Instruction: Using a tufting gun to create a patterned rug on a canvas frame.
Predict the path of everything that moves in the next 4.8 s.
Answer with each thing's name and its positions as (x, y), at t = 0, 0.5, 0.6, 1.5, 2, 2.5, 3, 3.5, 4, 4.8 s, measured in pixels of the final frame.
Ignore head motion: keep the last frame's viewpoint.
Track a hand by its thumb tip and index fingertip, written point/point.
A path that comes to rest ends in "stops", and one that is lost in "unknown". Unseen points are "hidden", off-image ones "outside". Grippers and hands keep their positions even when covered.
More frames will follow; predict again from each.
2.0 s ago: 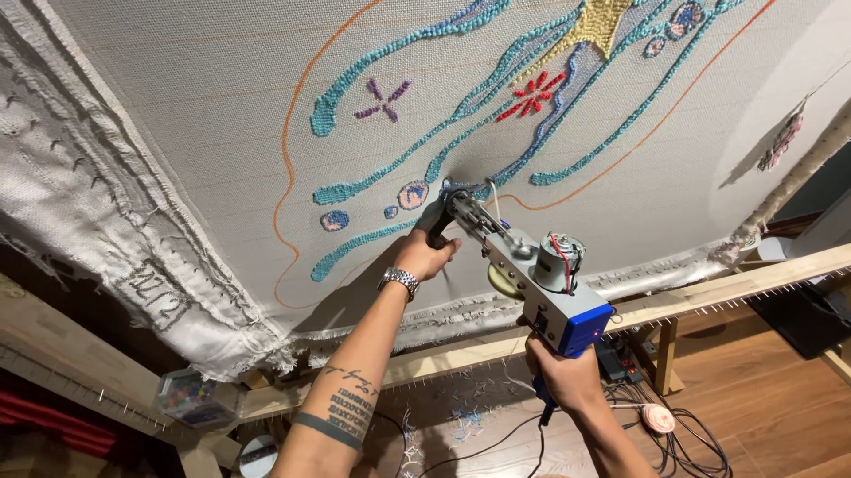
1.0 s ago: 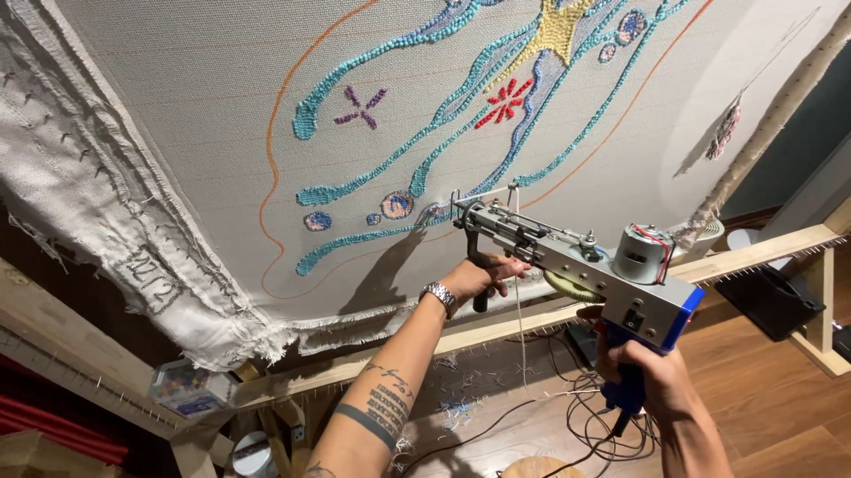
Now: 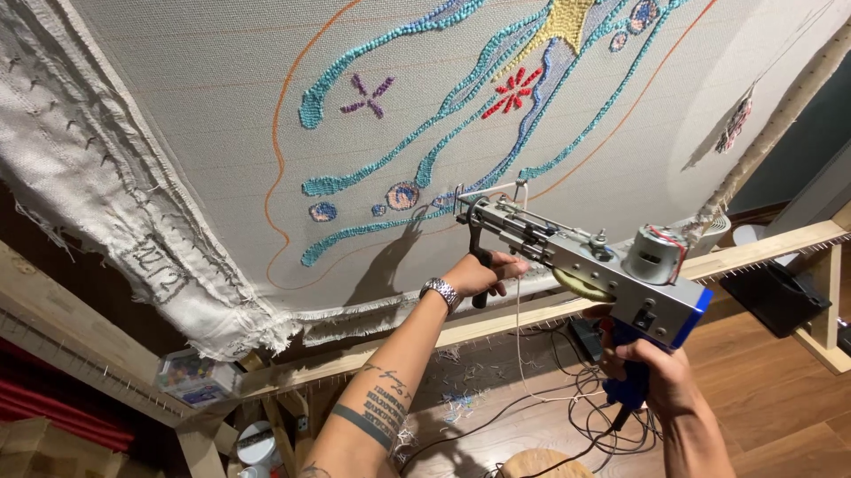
silver and blue tufting gun: (612, 276) (583, 275) (583, 274) (528, 259) (520, 257) (530, 255) (585, 266) (607, 277) (608, 276) (581, 268)
left hand: (525, 267)/(527, 271) (511, 269)/(512, 270) (511, 270)/(511, 270) (484, 246)/(476, 241) (476, 243)/(473, 237) (481, 240)/(477, 234) (515, 256)/(520, 258) (530, 261)/(532, 262) (528, 280)/(527, 282) (518, 274)/(517, 279)
right hand: (619, 351)/(616, 337) (592, 345)/(604, 349) (592, 345)/(605, 350) (534, 322)/(541, 318) (511, 315)/(517, 331) (525, 317)/(529, 331) (599, 337)/(605, 346) (620, 355)/(616, 346) (622, 355)/(616, 342) (597, 342)/(589, 337)

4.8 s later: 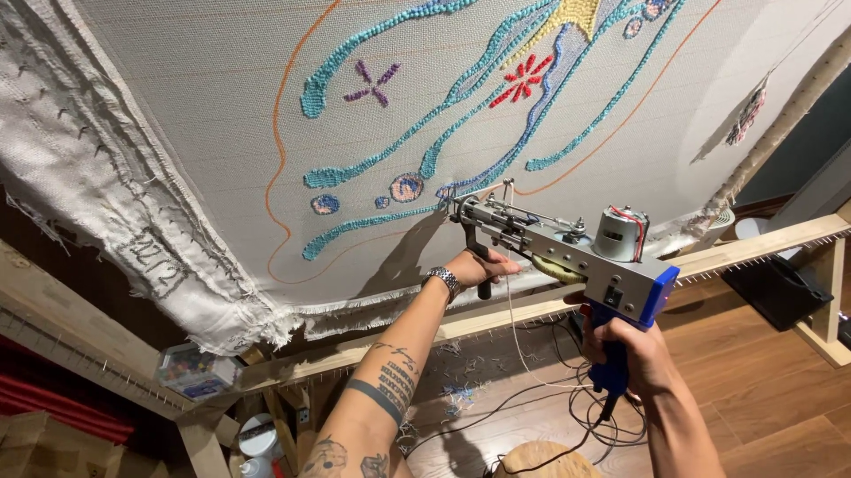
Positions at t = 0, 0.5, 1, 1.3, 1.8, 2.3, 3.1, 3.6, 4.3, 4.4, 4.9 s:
silver and blue tufting gun: (582, 260) (554, 252) (525, 255) (523, 251) (530, 251) (557, 254) (615, 271) (623, 278) (613, 279) stops
left hand: (518, 266)/(517, 272) (505, 251)/(498, 250) (480, 245)/(474, 240) (474, 239)/(470, 234) (477, 232)/(469, 224) (501, 243)/(493, 237) (533, 249)/(534, 250) (445, 203)/(463, 213) (469, 251)/(478, 239) (484, 261)/(492, 245) (523, 261)/(526, 268)
right hand: (598, 334)/(590, 329) (557, 318)/(561, 322) (521, 315)/(528, 320) (518, 310)/(525, 313) (526, 306)/(528, 306) (558, 321)/(557, 315) (622, 351)/(601, 328) (631, 356)/(622, 340) (621, 357)/(592, 320) stops

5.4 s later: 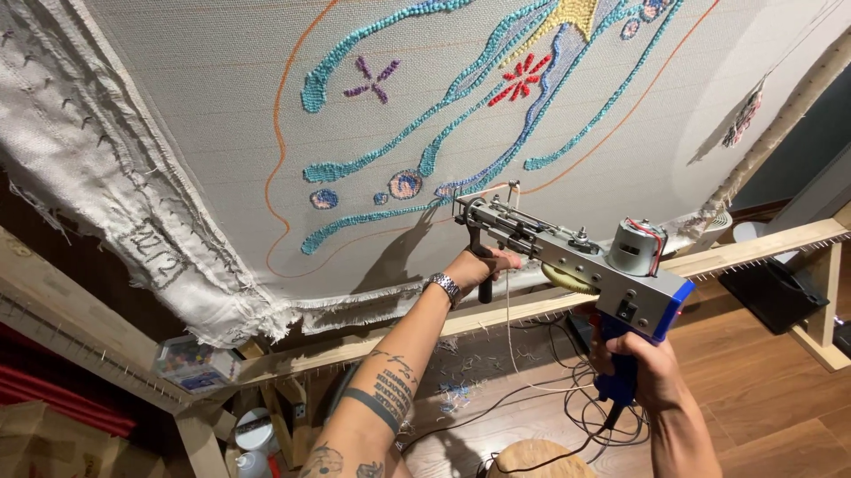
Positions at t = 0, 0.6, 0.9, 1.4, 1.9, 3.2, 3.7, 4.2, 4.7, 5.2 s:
silver and blue tufting gun: (596, 271) (585, 264) (565, 252) (529, 249) (530, 248) (597, 265) (608, 270) (597, 270) (588, 267) (574, 257)
left hand: (516, 263)/(519, 265) (516, 253)/(514, 259) (504, 241)/(497, 241) (475, 237)/(472, 235) (462, 218)/(476, 214) (526, 247)/(508, 254) (525, 248)/(514, 254) (525, 263)/(525, 271) (519, 263)/(516, 269) (517, 255)/(515, 260)
right hand: (610, 344)/(610, 342) (598, 335)/(598, 331) (563, 315)/(568, 311) (521, 313)/(522, 323) (522, 310)/(521, 323) (601, 344)/(587, 324) (616, 345)/(600, 322) (608, 343)/(582, 314) (601, 339)/(581, 319) (586, 327)/(589, 323)

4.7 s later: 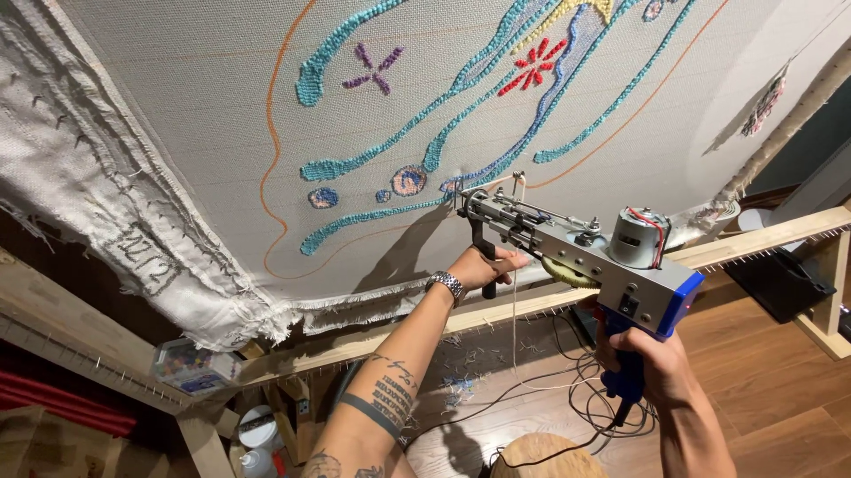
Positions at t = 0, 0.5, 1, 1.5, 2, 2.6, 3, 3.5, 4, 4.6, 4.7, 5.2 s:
silver and blue tufting gun: (598, 263) (584, 253) (541, 242) (546, 240) (555, 238) (616, 257) (651, 263) (663, 264) (608, 265) (587, 245) (581, 239) (553, 243)
left hand: (525, 259)/(521, 264) (523, 251)/(520, 255) (489, 231)/(482, 228) (492, 219)/(489, 220) (498, 212)/(496, 218) (527, 242)/(514, 250) (545, 242)/(554, 242) (558, 246)/(553, 248) (531, 266)/(521, 277) (527, 247)/(522, 251) (526, 242)/(521, 245) (503, 232)/(493, 235)
right hand: (614, 340)/(592, 318) (598, 327)/(600, 322) (539, 310)/(540, 327) (544, 303)/(542, 298) (551, 299)/(551, 306) (631, 338)/(625, 326) (664, 345)/(648, 320) (680, 350)/(648, 321) (626, 338)/(604, 317) (603, 317)/(590, 308) (592, 311)/(582, 303) (556, 307)/(557, 314)

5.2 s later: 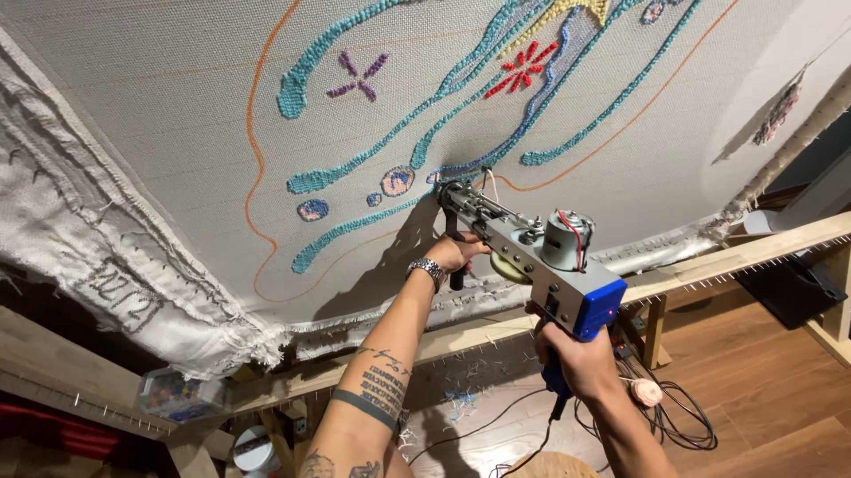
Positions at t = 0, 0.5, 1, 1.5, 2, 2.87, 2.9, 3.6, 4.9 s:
silver and blue tufting gun: (541, 260) (539, 258) (550, 257) (608, 281) (657, 278) (676, 305) (676, 305) (692, 293) (711, 293)
left hand: (492, 247)/(482, 249) (487, 238)/(478, 244) (494, 240)/(488, 236) (531, 261)/(534, 261) (556, 248)/(558, 246) (491, 290)/(499, 269) (495, 294)/(504, 268) (577, 263)/(577, 272) (589, 272)/(589, 273)
right hand: (544, 329)/(544, 336) (540, 324)/(540, 332) (552, 330)/(555, 338) (626, 367)/(602, 335) (666, 375)/(651, 346) (688, 396)/(672, 375) (688, 396)/(670, 372) (714, 379)/(710, 370) (734, 380)/(722, 360)

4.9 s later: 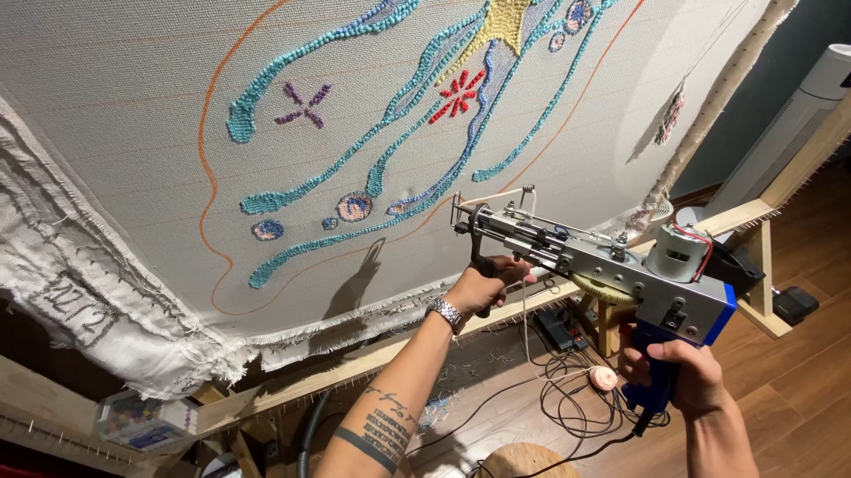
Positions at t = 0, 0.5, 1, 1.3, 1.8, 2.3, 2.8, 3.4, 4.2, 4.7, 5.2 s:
silver and blue tufting gun: (630, 276) (628, 276) (616, 275) (597, 274) (559, 267) (547, 266) (540, 264) (498, 265) (481, 270) (486, 267) (509, 266)
left hand: (527, 267)/(530, 268) (522, 271)/(530, 274) (523, 278)/(524, 281) (512, 280)/(510, 285) (490, 269)/(493, 272) (483, 270)/(486, 269) (478, 267)/(481, 272) (452, 257)/(445, 261) (429, 246)/(426, 243) (429, 240)/(427, 237) (447, 255)/(446, 247)
right hand: (655, 351)/(645, 335) (654, 348)/(633, 329) (646, 349)/(625, 334) (623, 345)/(601, 333) (583, 338)/(576, 330) (575, 336)/(569, 335) (563, 334)/(568, 339) (500, 334)/(496, 318) (482, 330)/(487, 326) (486, 327)/(503, 328) (511, 333)/(522, 333)

